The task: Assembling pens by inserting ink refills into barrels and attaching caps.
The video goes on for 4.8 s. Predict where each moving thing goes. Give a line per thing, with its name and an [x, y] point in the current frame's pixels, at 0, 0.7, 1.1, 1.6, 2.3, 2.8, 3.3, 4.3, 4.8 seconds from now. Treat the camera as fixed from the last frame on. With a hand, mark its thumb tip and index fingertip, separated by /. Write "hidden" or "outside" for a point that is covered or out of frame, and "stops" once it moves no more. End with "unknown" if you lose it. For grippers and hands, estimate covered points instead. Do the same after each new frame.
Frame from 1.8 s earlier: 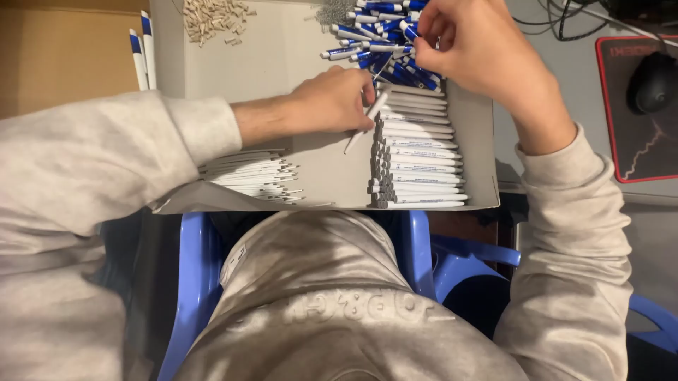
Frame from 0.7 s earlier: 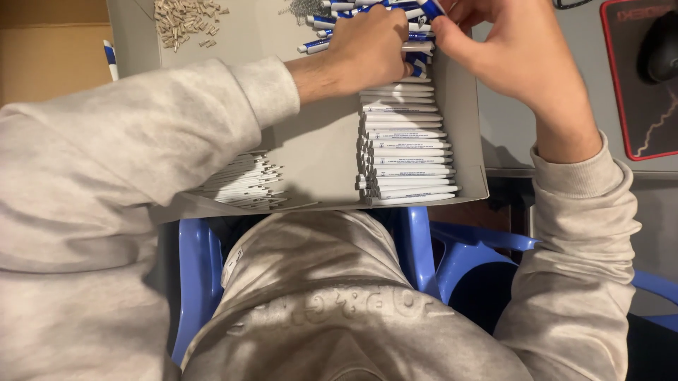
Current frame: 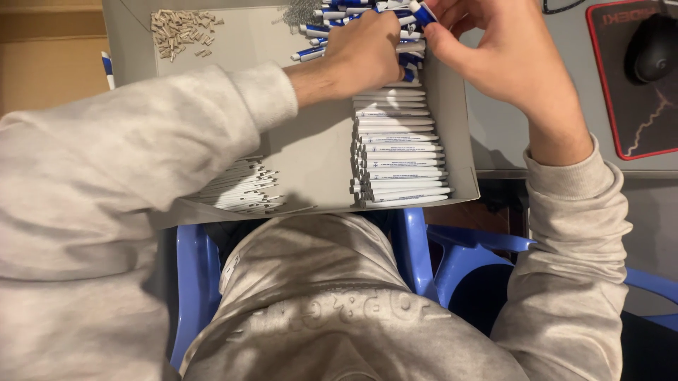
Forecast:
white pen barrel: [407, 48] [259, 69] [273, 99] [279, 103] [251, 78] [234, 64] [272, 111] [275, 121] [273, 119]
blue pen cap with white clip: [423, 14] [382, 84] [336, 110] [328, 111] [325, 108] [325, 102] [333, 108] [333, 114] [333, 115]
left hand: [394, 72]/[390, 52] [308, 81]/[301, 91] [290, 105]/[307, 93] [296, 108]/[307, 104] [307, 101]/[305, 105] [297, 83]/[285, 87] [276, 120]/[278, 96] [286, 130]/[288, 113] [282, 128]/[284, 111]
right hand: [434, 26]/[428, 13] [378, 97]/[374, 70] [330, 123]/[323, 102] [318, 125]/[313, 104] [316, 117]/[318, 103] [320, 109]/[318, 98] [326, 116]/[322, 102] [325, 125]/[320, 113] [326, 126]/[322, 112]

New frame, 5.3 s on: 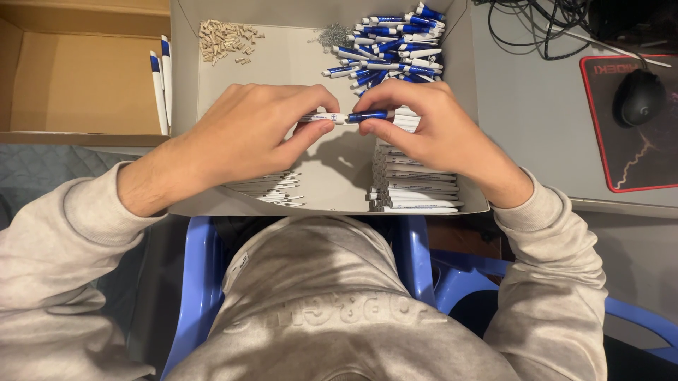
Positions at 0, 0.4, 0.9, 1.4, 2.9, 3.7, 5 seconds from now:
white pen barrel: [318, 117] [329, 120] [332, 121] [335, 127] [313, 125] [327, 135] [328, 123]
blue pen cap with white clip: [368, 116] [369, 119] [367, 119] [363, 124] [370, 122] [364, 135] [376, 121]
left hand: [327, 125]/[331, 113] [334, 125]/[338, 116] [334, 127]/[335, 119] [339, 134]/[316, 130] [314, 135]/[310, 139] [319, 144]/[314, 133] [318, 134]/[329, 117]
right hand: [362, 125]/[357, 113] [361, 127]/[354, 116] [357, 128]/[359, 115] [355, 131]/[367, 119] [377, 135]/[371, 114] [371, 128]/[380, 153] [392, 124]/[378, 117]

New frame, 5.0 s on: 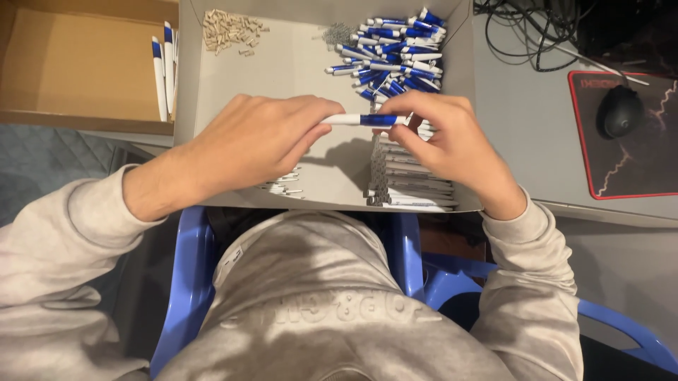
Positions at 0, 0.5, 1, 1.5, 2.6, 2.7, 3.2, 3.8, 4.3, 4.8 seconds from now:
white pen barrel: [335, 120] [334, 124] [334, 124] [329, 127] [327, 117] [326, 121] [315, 116] stops
blue pen cap with white clip: [381, 121] [374, 123] [372, 124] [371, 128] [376, 116] [375, 120] [367, 116] [368, 117] [367, 113] [368, 119]
left hand: [325, 129]/[336, 114] [325, 132]/[337, 120] [323, 133]/[341, 113] [328, 141]/[328, 123] [294, 126]/[327, 105] [297, 132]/[321, 115] [284, 121]/[293, 114] [290, 120]/[296, 115] stops
right hand: [397, 125]/[383, 117] [384, 126]/[383, 137] [381, 125]/[370, 119] [378, 133]/[380, 131] [390, 112]/[389, 125] [386, 108]/[399, 144] [380, 117]/[380, 124] [379, 125]/[384, 119] [384, 116]/[384, 123] [385, 114]/[392, 138]

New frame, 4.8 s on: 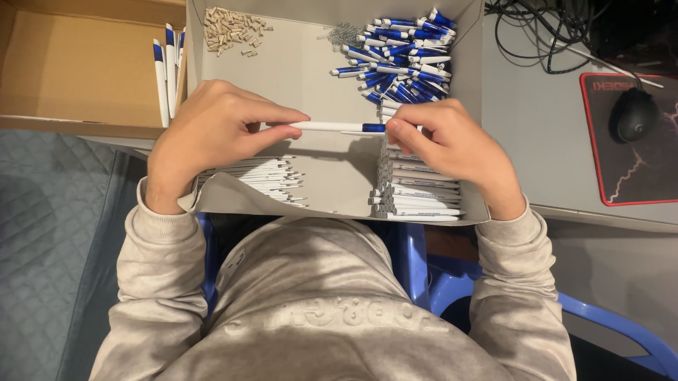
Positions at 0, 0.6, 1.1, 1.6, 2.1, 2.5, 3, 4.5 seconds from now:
white pen barrel: [322, 126] [322, 125] [321, 126] [320, 128] hidden [76, 37] [158, 86] [158, 86]
blue pen cap with white clip: [374, 128] [374, 127] [373, 129] [371, 135] [216, 59] outside [151, 43] [151, 43]
left hand: [295, 130]/[303, 124] [295, 126]/[304, 123] [296, 128]/[306, 126] [296, 128]/[304, 126] [124, 17]/[131, 26] [107, 72]/[109, 80] [158, 93]/[126, 81] [280, 100]/[274, 86]
right hand: [392, 123]/[399, 147] [391, 125]/[396, 143] [390, 123]/[402, 147] [385, 138]/[412, 153] [381, 150]/[385, 154] [381, 154]/[385, 160] stops

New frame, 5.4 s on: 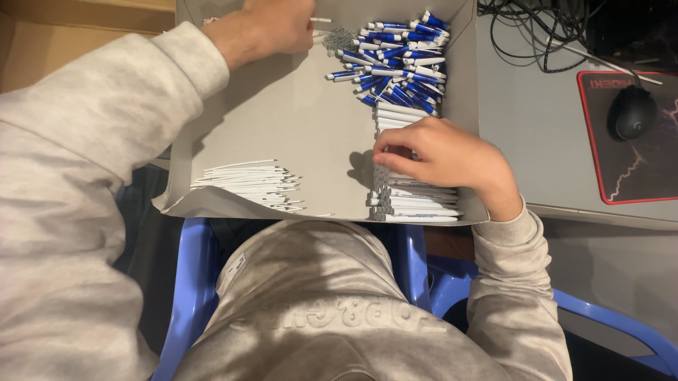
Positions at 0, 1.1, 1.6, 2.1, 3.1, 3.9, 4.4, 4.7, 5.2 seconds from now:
thin white ink refill: [317, 20] [364, 97] [368, 105] [365, 99] [337, 111] [337, 157] [338, 157] [341, 158] [341, 133]
white pen barrel: hidden hidden hidden hidden hidden [425, 185] [413, 157] [406, 160] [357, 137]
small metal spring: hidden hidden [396, 106] [400, 91] [360, 109] [348, 157] [351, 158] [353, 159] hidden
left hand: [303, 34]/[299, 35] [356, 121]/[357, 117] [380, 115]/[366, 122] [355, 100]/[348, 120] [338, 114]/[334, 113] [320, 157]/[309, 153] [322, 159]/[314, 153] [325, 159]/[317, 152] [348, 156]/[355, 111]
right hand: [380, 158]/[382, 161] [388, 128]/[383, 127] [401, 114]/[398, 121] [414, 94]/[405, 95] [403, 143]/[385, 143] [412, 192]/[400, 184] [392, 157]/[379, 144] [382, 164]/[371, 154] [354, 144]/[346, 130]

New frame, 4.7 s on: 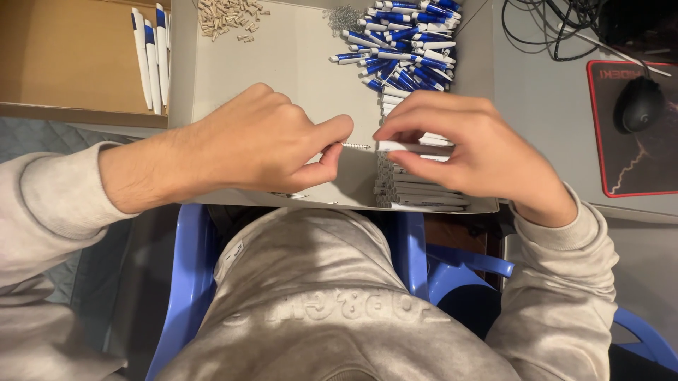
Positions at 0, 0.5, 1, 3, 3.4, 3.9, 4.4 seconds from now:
thin white ink refill: [344, 145] [346, 118] [353, 65] hidden hidden hidden hidden
white pen barrel: [415, 148] [363, 123] [347, 123] [347, 134] [348, 137] [347, 139] [344, 142]
left hand: [328, 146]/[320, 138] [353, 143]/[363, 94] [233, 24]/[227, 29] [294, 26]/[304, 24] [353, 122]/[359, 120] [354, 123]/[357, 125] [352, 124]/[350, 122]
right hand: [389, 152]/[378, 141] [360, 130]/[352, 115] [350, 119]/[347, 111] [348, 139]/[341, 138] [350, 144]/[343, 139] [347, 145]/[345, 140] [351, 144]/[339, 138]

